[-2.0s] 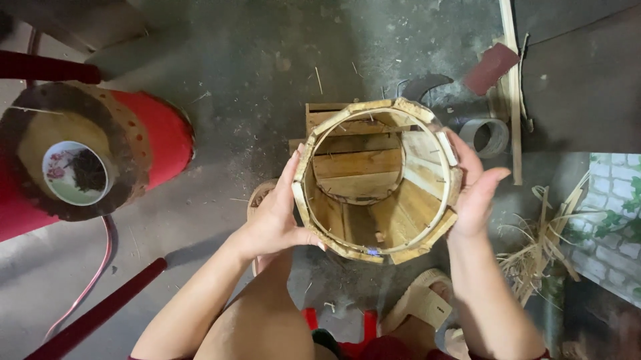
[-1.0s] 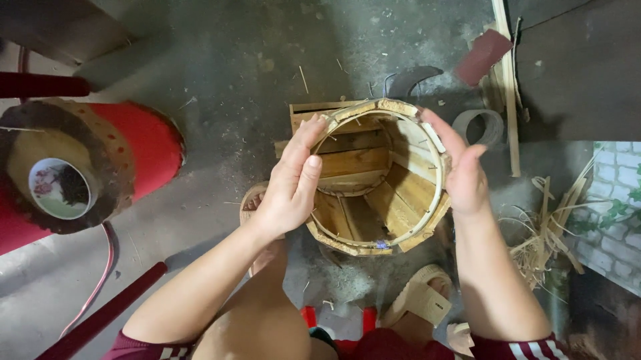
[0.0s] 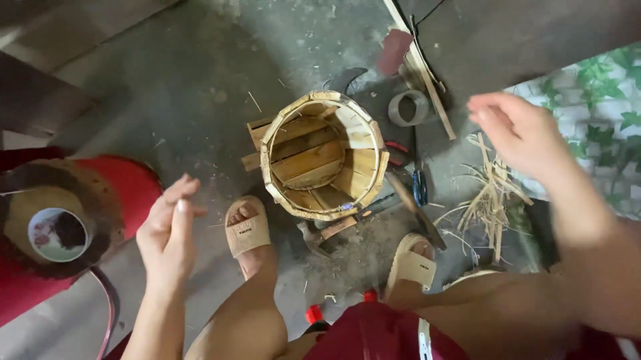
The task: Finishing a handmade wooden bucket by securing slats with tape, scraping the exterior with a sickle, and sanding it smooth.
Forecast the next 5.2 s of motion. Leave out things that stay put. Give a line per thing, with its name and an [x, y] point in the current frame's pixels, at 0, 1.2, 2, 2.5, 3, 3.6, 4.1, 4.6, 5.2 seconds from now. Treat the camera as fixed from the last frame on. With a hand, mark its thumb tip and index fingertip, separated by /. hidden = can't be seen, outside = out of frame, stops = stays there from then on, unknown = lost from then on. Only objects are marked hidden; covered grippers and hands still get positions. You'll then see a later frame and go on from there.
wooden slat bucket: [324, 156] [311, 158] [240, 180] [258, 136] [263, 152] [240, 147] [183, 131] [184, 132] [201, 134]
curved sickle with long handle: [386, 168] [386, 168] [386, 168] [378, 161] [401, 151] [406, 128] [255, 195] [254, 200] [257, 191]
left hand: [183, 201]/[207, 213] [360, 204]/[350, 188] [206, 230]/[203, 208] [222, 198]/[226, 175] [242, 196]/[243, 177] [256, 213]/[248, 189] [239, 206]/[236, 189] [238, 213]/[243, 195] [246, 221]/[244, 193]
right hand: [481, 114]/[471, 102] [421, 167]/[424, 169] [408, 94]/[403, 96] [371, 172]/[386, 154] [401, 170]/[409, 159] [426, 153]/[421, 150] [340, 208]/[328, 189] [341, 201]/[334, 190] [339, 191]/[339, 188]

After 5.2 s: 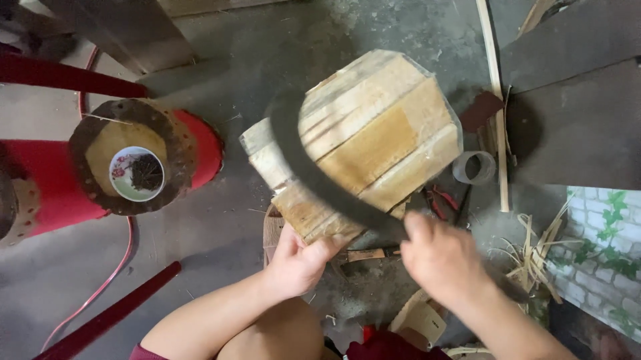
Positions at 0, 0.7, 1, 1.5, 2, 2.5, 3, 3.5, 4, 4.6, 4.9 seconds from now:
wooden slat bucket: [354, 146] [352, 152] [354, 152] [354, 157] [362, 166] [383, 176] [390, 179] [390, 187] [394, 182] [386, 182] [386, 181]
curved sickle with long handle: [351, 206] [361, 195] [342, 215] [366, 195] [574, 192] [582, 159] [580, 171] [582, 192] [593, 197] [598, 210] [607, 212]
left hand: [346, 234]/[355, 208] [344, 241]/[349, 226] [343, 240]/[358, 224] [345, 242]/[354, 218] [334, 246]/[337, 225] [337, 269]/[347, 221] [334, 281]/[352, 229] [237, 229]/[348, 202] [249, 223]/[344, 193] [246, 232]/[285, 235] [285, 227]/[327, 226]
right hand: [411, 230]/[412, 227] [408, 236]/[414, 236] [398, 244]/[400, 236] [409, 237]/[415, 243] [497, 219]/[496, 211] [489, 203]/[480, 243] [484, 224]/[486, 257] [482, 230]/[483, 254] [480, 235]/[479, 249] [473, 243]/[470, 249] [485, 240]/[478, 261]

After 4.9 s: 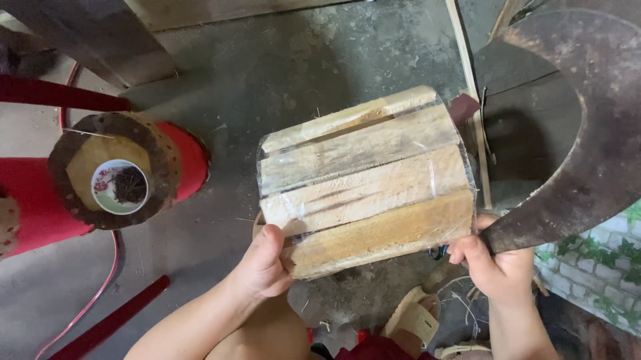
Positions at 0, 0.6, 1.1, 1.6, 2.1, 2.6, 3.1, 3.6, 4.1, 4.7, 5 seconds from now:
curved sickle with long handle: [569, 200] [531, 158] [506, 160] [523, 159] [534, 165] [534, 170] [530, 172] [536, 179] [547, 187] [554, 188] [557, 189]
left hand: [270, 233]/[313, 231] [312, 244]/[331, 219] [325, 257]/[338, 233] [328, 254]/[338, 248] [324, 255]/[335, 229] [325, 265]/[334, 228] [327, 260]/[339, 225] [327, 260]/[338, 228] [326, 262]/[337, 239] [327, 262]/[337, 238] [324, 269]/[340, 229]
right hand: [463, 234]/[458, 255] [460, 207]/[451, 211] [451, 208]/[449, 206] [454, 210]/[450, 209] [455, 209]/[450, 209] [458, 220]/[454, 245] [458, 224]/[453, 213] [460, 222]/[455, 230] [463, 227]/[456, 233] [464, 228]/[459, 230] [469, 226]/[458, 228]

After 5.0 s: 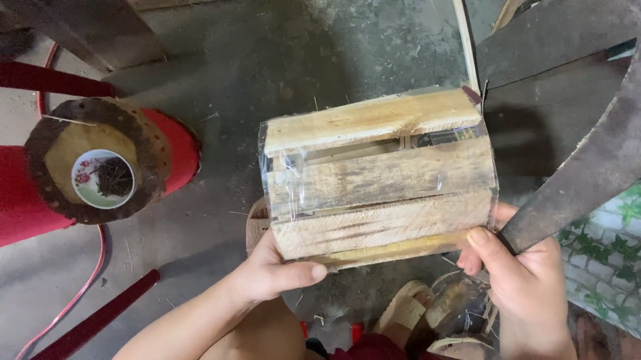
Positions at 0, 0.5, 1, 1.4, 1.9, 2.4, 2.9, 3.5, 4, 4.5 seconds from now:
wooden slat bucket: [379, 180] [381, 184] [377, 185] [365, 178] [338, 160] [328, 157] [319, 157] [319, 157] [317, 158] [314, 163]
curved sickle with long handle: [571, 190] [564, 191] [550, 186] [549, 179] [336, 231] [335, 226] [352, 197] [356, 199] [338, 225] [340, 220]
left hand: [324, 271]/[341, 228] [253, 217]/[333, 216] [307, 242]/[326, 239] [309, 221]/[320, 216] [311, 211]/[320, 199] [304, 209]/[319, 194] [298, 214]/[297, 195] [293, 220]/[292, 224] [290, 217]/[302, 229] [296, 219]/[304, 211]
right hand: [476, 227]/[463, 228] [476, 228]/[469, 248] [468, 220]/[459, 225] [487, 214]/[489, 178] [387, 246]/[391, 240] [398, 242]/[394, 225] [412, 220]/[410, 209] [411, 233]/[410, 216] [402, 244]/[394, 219] [411, 232]/[401, 212]

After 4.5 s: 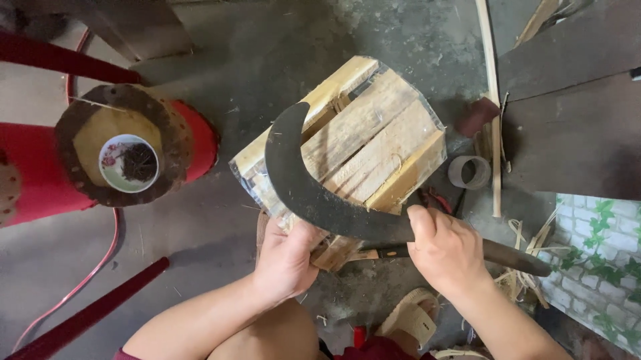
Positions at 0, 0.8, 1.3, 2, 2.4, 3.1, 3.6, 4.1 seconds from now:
wooden slat bucket: [340, 162] [335, 167] [333, 178] [337, 187] [333, 174] [328, 179] [339, 185] [331, 162]
curved sickle with long handle: [356, 222] [358, 209] [370, 205] [386, 213] [351, 213] [377, 190] [374, 162] [434, 208]
left hand: [317, 216]/[327, 209] [311, 218]/[314, 190] [313, 217]/[317, 216] [317, 220]/[322, 211] [308, 220]/[309, 220] [303, 218]/[308, 218] [319, 219]/[325, 214] [319, 209]/[324, 198]
right hand: [426, 239]/[418, 218] [414, 221]/[418, 208] [432, 225]/[431, 204] [456, 225]/[451, 210] [411, 224]/[411, 226] [431, 227]/[430, 202] [423, 191]/[420, 187] [441, 233]/[451, 232]

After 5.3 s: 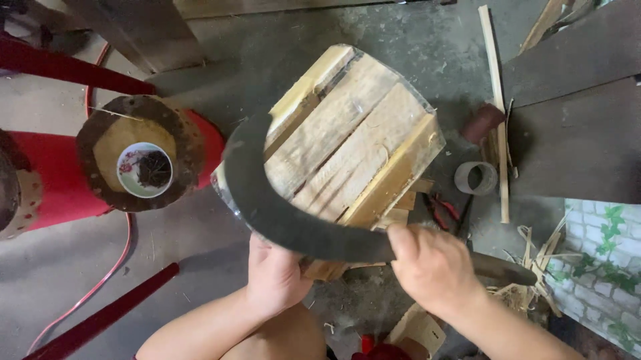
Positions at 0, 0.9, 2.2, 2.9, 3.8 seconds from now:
wooden slat bucket: [330, 160] [322, 164] [335, 170] [334, 171] [354, 172]
curved sickle with long handle: [335, 243] [364, 192] [360, 200] [349, 212] [462, 268]
left hand: [315, 230]/[302, 245] [301, 214]/[300, 220] [308, 221]/[312, 213] [309, 222]/[316, 212] [319, 240]/[304, 250]
right hand: [386, 235]/[394, 230] [422, 220]/[418, 212] [421, 215]/[417, 219] [404, 228]/[405, 221] [445, 216]/[458, 223]

